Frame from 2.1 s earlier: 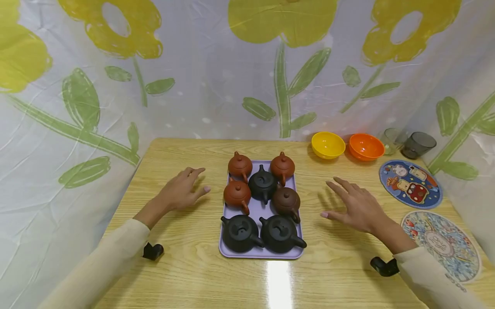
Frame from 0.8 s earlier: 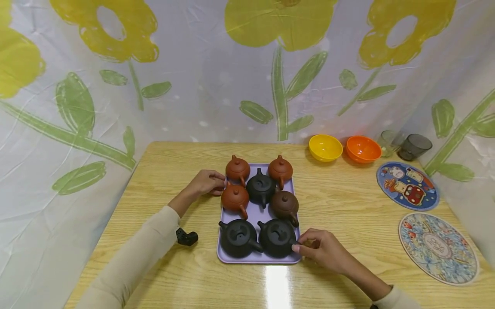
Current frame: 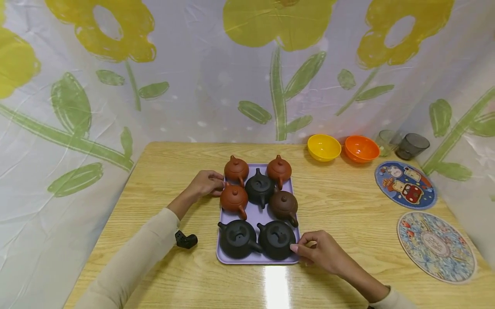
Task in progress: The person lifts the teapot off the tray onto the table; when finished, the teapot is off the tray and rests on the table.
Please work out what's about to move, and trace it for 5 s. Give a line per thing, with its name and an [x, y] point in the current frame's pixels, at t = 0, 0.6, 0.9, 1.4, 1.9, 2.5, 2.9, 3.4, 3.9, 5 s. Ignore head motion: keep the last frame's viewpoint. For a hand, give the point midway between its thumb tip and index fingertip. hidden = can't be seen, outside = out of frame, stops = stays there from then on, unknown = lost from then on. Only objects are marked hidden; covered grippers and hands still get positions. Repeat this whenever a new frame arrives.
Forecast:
black clay teapot: [276, 239] [281, 241] [288, 238] [306, 214] [316, 192] [314, 180] [313, 175] [311, 175] stops
right hand: [288, 249] [294, 245] [305, 239] [323, 215] [329, 193] [327, 179] [322, 174] [319, 172] [318, 168] [328, 169]

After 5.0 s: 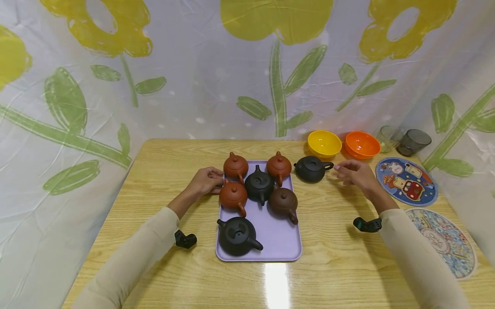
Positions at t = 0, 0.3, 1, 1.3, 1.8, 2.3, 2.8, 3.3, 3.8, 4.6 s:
dark brown clay teapot: [283, 202] [283, 202] [283, 202] [283, 202] [283, 202] [283, 202] [281, 207] [287, 206] [294, 201] [307, 200]
right hand: [328, 166] [325, 173] [291, 212] [284, 216] [283, 216] [284, 214] [286, 215] [295, 210] [305, 204] [318, 199]

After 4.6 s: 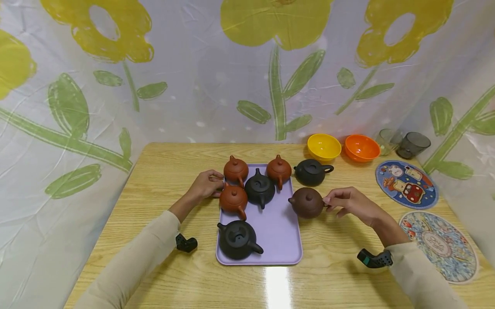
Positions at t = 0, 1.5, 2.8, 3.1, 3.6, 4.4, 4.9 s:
dark brown clay teapot: [307, 203] [315, 197] stops
right hand: [318, 202] [324, 195] [334, 179] [314, 187] [273, 220] [248, 248] [246, 250]

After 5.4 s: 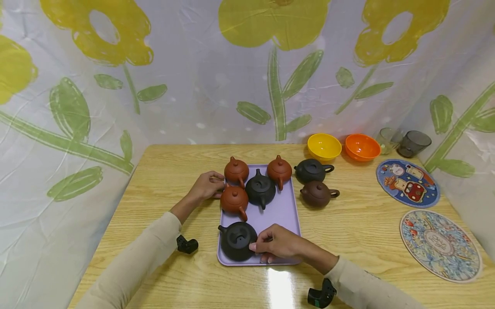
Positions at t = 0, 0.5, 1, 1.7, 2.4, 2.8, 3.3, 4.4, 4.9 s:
black clay teapot: [239, 241] [243, 240] [250, 238] [266, 237] [291, 236] [306, 235] [322, 228] stops
right hand: [248, 250] [255, 247] [264, 244] [283, 240] [309, 236] [323, 234] [337, 227] [337, 225] [335, 224]

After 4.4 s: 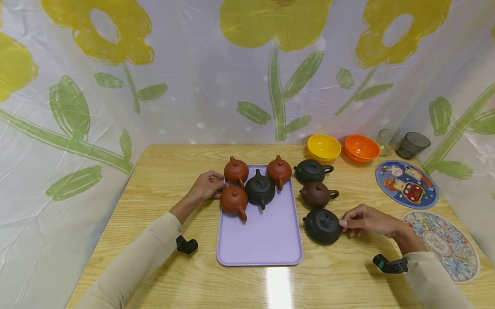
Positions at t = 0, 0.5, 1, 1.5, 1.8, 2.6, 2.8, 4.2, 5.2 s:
red clay teapot: [234, 200] [234, 200] [234, 200] [234, 200] [234, 200] [234, 200] [234, 200] [236, 209] [245, 220]
right hand: [337, 226] [334, 224] [336, 205] [308, 203] [282, 213] [240, 216] [237, 215] [238, 221] [255, 232]

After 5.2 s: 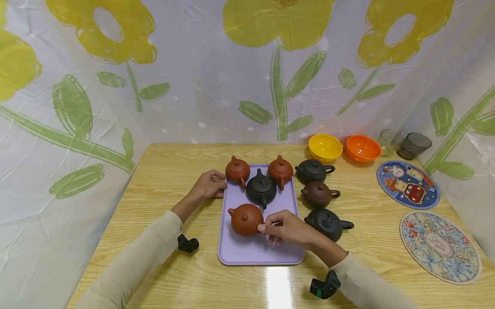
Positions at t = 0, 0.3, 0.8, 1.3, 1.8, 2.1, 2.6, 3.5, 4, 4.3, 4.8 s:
red clay teapot: [247, 220] [256, 226] [275, 238] [298, 256] [319, 266] [329, 267] [330, 263] stops
right hand: [256, 231] [268, 236] [291, 245] [314, 259] [335, 268] [345, 269] [346, 264] [348, 255] [327, 221] [298, 202] [269, 193]

